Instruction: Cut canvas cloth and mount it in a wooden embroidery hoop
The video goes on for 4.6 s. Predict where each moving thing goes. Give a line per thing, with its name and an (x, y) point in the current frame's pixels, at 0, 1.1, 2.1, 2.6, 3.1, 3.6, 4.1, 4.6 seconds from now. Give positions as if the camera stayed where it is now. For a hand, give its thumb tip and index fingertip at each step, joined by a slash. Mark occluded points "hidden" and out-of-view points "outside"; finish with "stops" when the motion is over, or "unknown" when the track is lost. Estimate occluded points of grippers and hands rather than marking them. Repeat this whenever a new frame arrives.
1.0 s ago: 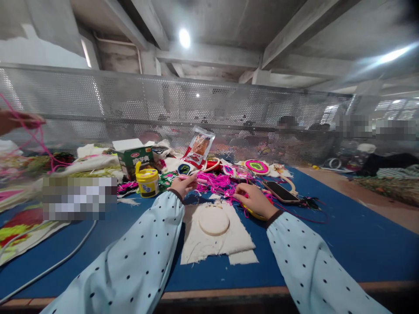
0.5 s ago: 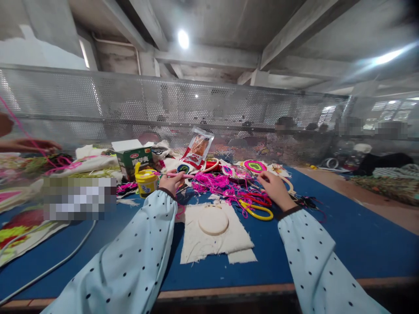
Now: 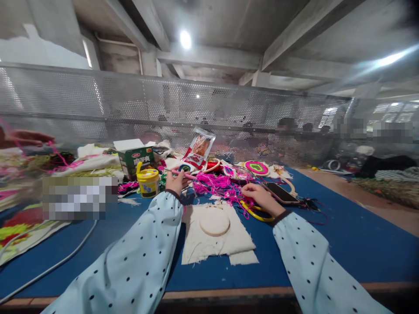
pink punch needle pen: (183, 175) hidden (216, 212) (209, 206) (219, 201) (208, 190) (208, 190) (202, 186)
bright pink yarn strand: (216, 183) (216, 186) (229, 197) (230, 192) (217, 187) (223, 199) (223, 200) (220, 213)
right hand: (243, 190)/(245, 193) (237, 199)/(238, 199) (235, 191)/(235, 193) (257, 175)/(255, 176) (225, 207)/(215, 206) (232, 191)/(233, 200) (236, 187)/(238, 196) (232, 200)/(231, 212)

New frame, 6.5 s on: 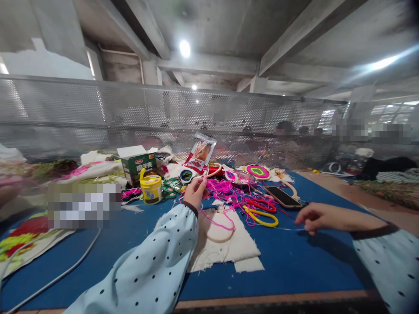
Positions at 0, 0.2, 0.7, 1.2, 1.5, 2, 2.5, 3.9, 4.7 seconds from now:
thin wire needle threader: (289, 229) (305, 223) hidden hidden hidden hidden hidden hidden hidden
left hand: (209, 179)/(208, 182) (210, 182)/(211, 181) (218, 196)/(217, 194) (221, 201)/(221, 199) stops
right hand: (307, 227)/(302, 228) (320, 224)/(320, 228) (240, 177)/(239, 178) (235, 189)/(237, 190) (236, 189)/(237, 190) (237, 189)/(239, 191) (241, 184)/(242, 186) (239, 186)/(242, 186) (238, 187)/(238, 187)

